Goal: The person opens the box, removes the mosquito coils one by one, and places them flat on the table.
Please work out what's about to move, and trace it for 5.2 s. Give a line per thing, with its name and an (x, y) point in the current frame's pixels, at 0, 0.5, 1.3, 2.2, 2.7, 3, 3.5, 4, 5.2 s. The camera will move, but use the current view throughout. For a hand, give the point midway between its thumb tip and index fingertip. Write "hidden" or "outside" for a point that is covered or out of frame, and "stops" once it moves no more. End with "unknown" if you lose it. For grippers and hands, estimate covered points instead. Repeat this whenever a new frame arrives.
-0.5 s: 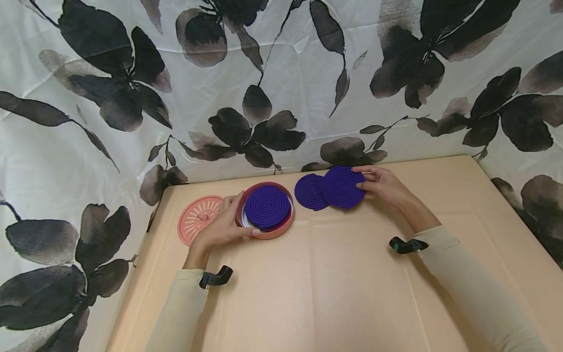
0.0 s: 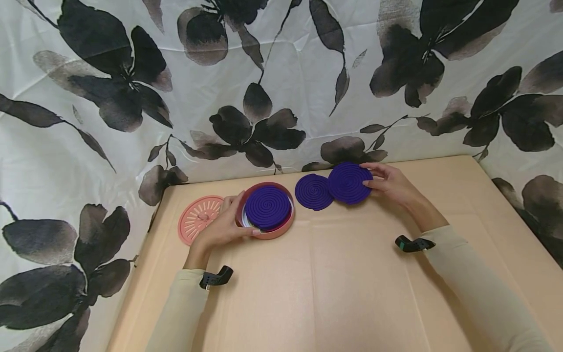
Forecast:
right hand: (361, 174) (369, 174) (372, 171) (372, 174) (371, 174) (373, 174) (367, 169) (351, 168) (314, 173)

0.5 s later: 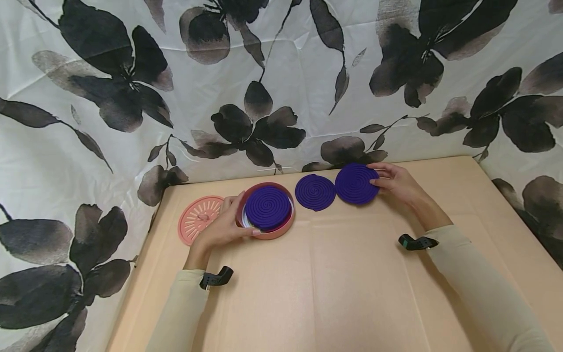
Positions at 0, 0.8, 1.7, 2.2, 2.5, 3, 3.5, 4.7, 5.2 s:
right hand: (369, 173) (372, 171) (372, 173) (371, 174) (372, 174) (366, 168) (351, 167) (313, 172) (300, 177)

